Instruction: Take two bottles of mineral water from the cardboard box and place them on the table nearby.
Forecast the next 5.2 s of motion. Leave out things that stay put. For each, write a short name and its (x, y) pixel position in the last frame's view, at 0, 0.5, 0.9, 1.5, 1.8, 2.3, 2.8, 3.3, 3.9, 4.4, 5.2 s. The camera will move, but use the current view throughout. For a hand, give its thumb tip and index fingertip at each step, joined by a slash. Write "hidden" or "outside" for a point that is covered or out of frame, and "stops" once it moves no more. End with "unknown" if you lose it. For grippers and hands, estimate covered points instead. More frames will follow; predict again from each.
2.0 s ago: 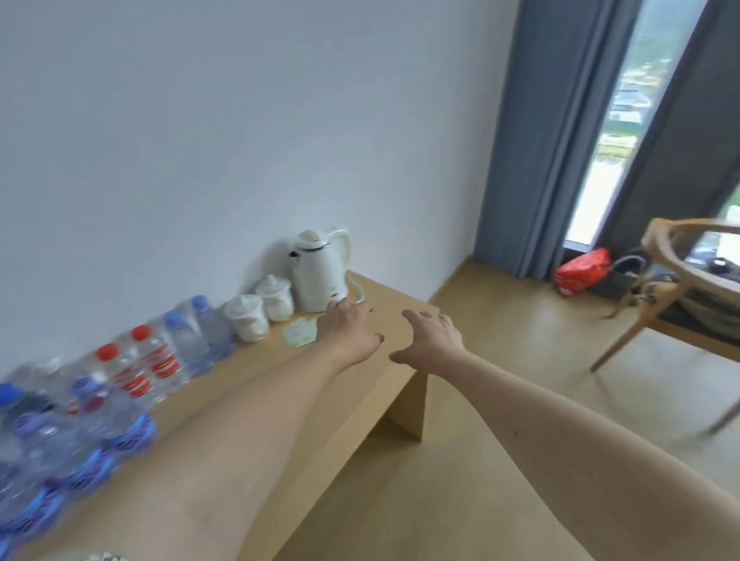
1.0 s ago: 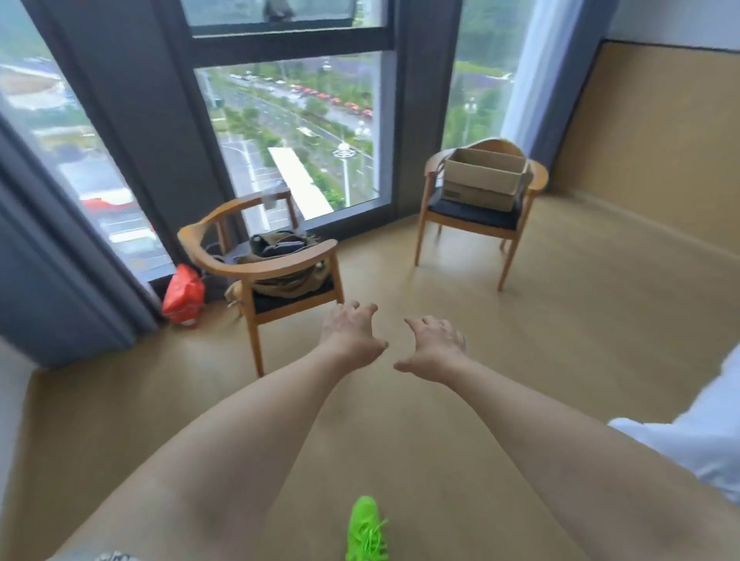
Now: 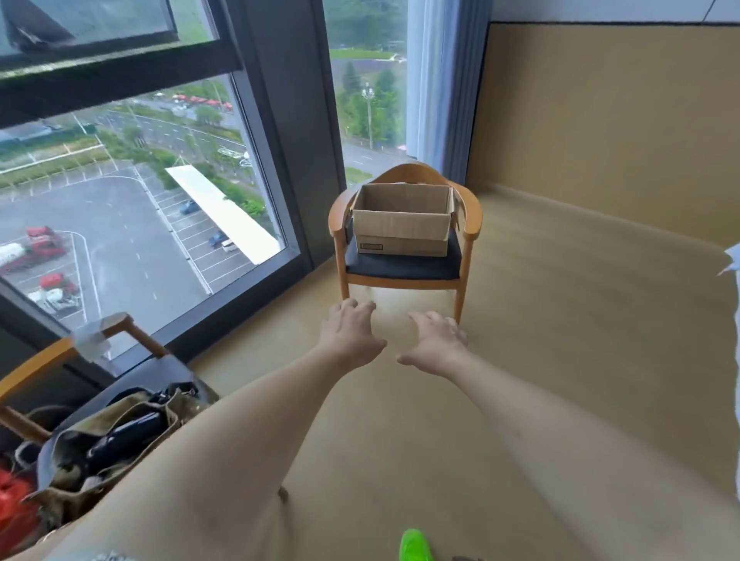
Ganten water bottle with blue cap: hidden hidden (383, 224) (383, 224) (383, 224) (383, 224) (385, 227) (381, 225) (389, 199) (379, 140) (308, 129)
Ganten water bottle with blue cap: hidden hidden hidden (422, 229) (422, 229) (422, 229) (424, 229) (422, 221) (414, 185) (401, 134) (344, 118)
left hand: (382, 340)/(372, 306) (383, 252)/(377, 236) (370, 197)/(366, 187) (387, 192)/(383, 187) (397, 208)/(393, 206) (391, 231)/(389, 227) (379, 232)/(387, 227) (380, 230)/(383, 227) (390, 206)/(386, 203) (388, 136)/(381, 137) (317, 111)/(289, 115)
right hand: (392, 354)/(409, 314) (385, 265)/(399, 242) (384, 217)/(399, 205) (402, 196)/(415, 198) (412, 210)/(419, 219) (420, 221)/(435, 240) (418, 226)/(435, 242) (415, 218)/(428, 234) (406, 185)/(422, 189) (397, 135)/(401, 135) (332, 110)/(330, 114)

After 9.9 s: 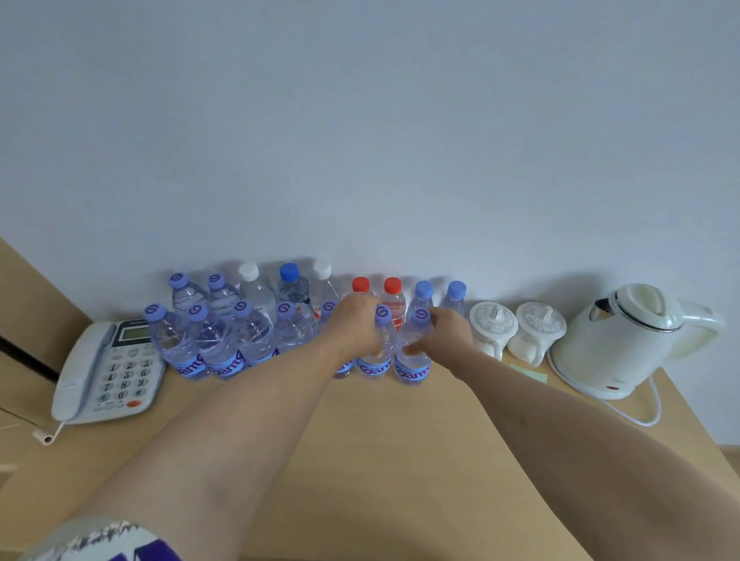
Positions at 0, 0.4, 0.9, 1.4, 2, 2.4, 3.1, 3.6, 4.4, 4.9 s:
Ganten water bottle with blue cap: (414, 347) (410, 338) (413, 331) (413, 331) (413, 331) hidden hidden hidden hidden hidden
left hand: (371, 344)/(371, 325) (359, 324)/(375, 305) (375, 322)/(389, 294) (492, 351)/(500, 306) outside unknown
right hand: (406, 351)/(418, 325) (407, 341)/(411, 318) (408, 339)/(420, 296) (498, 387)/(535, 333) outside unknown

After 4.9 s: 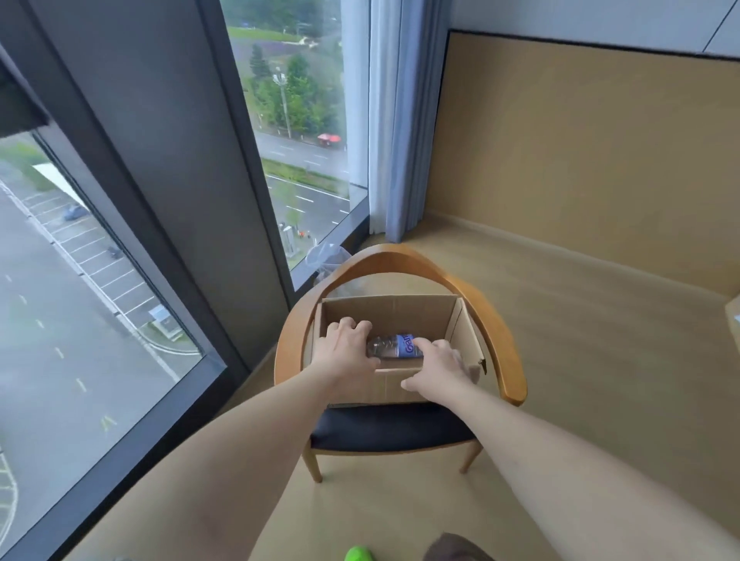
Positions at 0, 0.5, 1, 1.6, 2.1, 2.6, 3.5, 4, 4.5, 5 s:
Ganten water bottle with blue cap: hidden (359, 390) (359, 390) (360, 389) (359, 383) (367, 344) (208, 318) outside hidden hidden
Ganten water bottle with blue cap: hidden (426, 384) (426, 384) (431, 384) (430, 377) (412, 332) (267, 266) (128, 502) hidden hidden
left hand: (377, 357)/(367, 326) (363, 336)/(354, 319) (376, 377)/(373, 367) (363, 392)/(376, 385) (363, 386)/(370, 377) (365, 353)/(366, 332) (228, 278)/(208, 282) outside unknown
right hand: (399, 379)/(415, 337) (399, 346)/(409, 323) (410, 380)/(409, 368) (425, 390)/(420, 378) (424, 383)/(420, 371) (406, 344)/(409, 325) (240, 274)/(249, 253) outside/(73, 521) unknown

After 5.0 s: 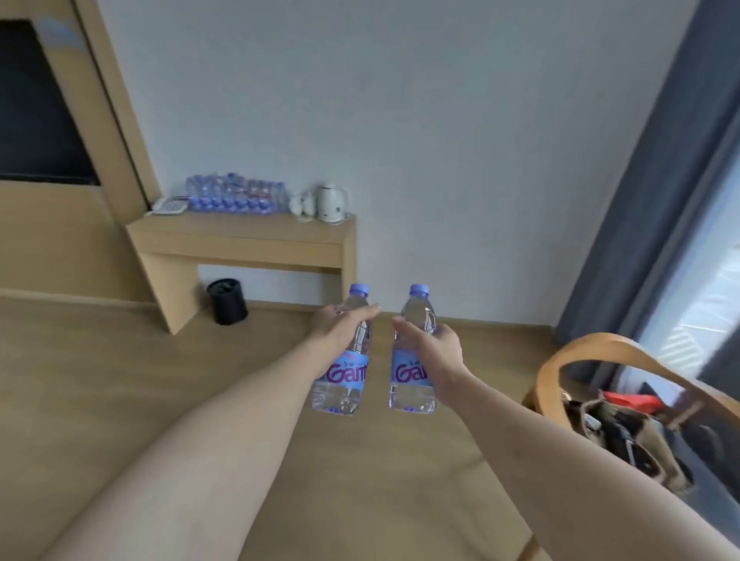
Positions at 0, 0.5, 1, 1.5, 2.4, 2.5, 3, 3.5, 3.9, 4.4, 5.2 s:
Ganten water bottle with blue cap: (345, 352) (247, 267) (218, 232) (199, 202) (243, 191) (247, 193) (253, 197) (253, 202) (253, 202) (241, 194) (189, 190)
Ganten water bottle with blue cap: (414, 350) (298, 261) (256, 231) (230, 204) (266, 192) (269, 194) (275, 195) stops
left hand: (384, 307)/(365, 320) (268, 231)/(258, 250) (232, 203)/(225, 220) (214, 180)/(209, 196) (255, 177)/(254, 187) (259, 181)/(257, 189) (265, 192)/(265, 195) (264, 198)/(266, 200) (264, 199)/(265, 200) (251, 191)/(250, 190) (202, 185)/(201, 186)
right hand: (393, 321)/(405, 331) (279, 242)/(291, 250) (239, 216)/(252, 224) (217, 192)/(230, 198) (257, 183)/(267, 187) (261, 186)/(271, 188) (268, 195)/(277, 192) (271, 196)/(280, 193) (272, 196)/(280, 193) (268, 199)/(273, 200) (208, 192)/(212, 195)

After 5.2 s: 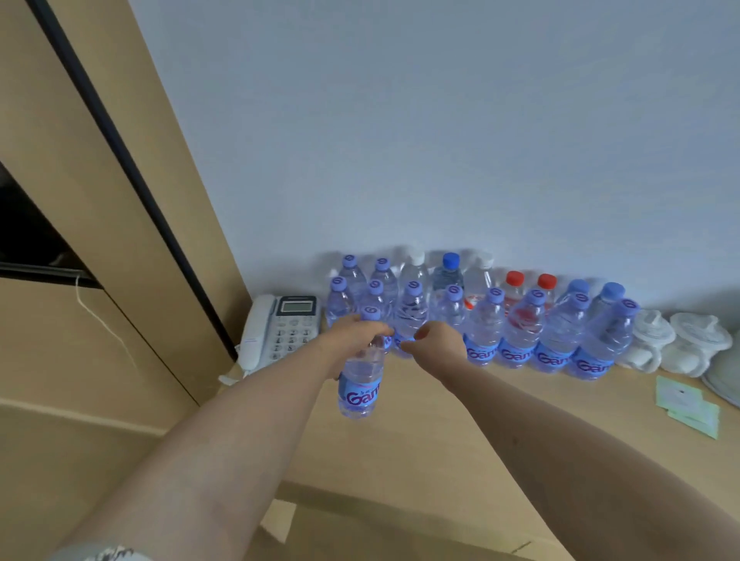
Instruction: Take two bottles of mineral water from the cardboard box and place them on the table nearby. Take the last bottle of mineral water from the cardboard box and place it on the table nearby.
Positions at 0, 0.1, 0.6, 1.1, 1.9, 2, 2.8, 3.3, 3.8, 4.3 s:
Ganten water bottle with blue cap: (363, 365) (345, 363) (320, 342) (327, 339) (329, 347) (329, 347) hidden hidden hidden hidden
left hand: (392, 330)/(387, 332) (375, 333)/(370, 334) (337, 328)/(337, 324) (344, 327)/(337, 316) (359, 319)/(348, 291) (375, 323)/(370, 294) outside unknown
right hand: (406, 345)/(419, 353) (390, 347)/(401, 353) (366, 351)/(374, 356) (366, 346)/(376, 348) (387, 344)/(400, 338) (406, 358)/(421, 348) outside unknown

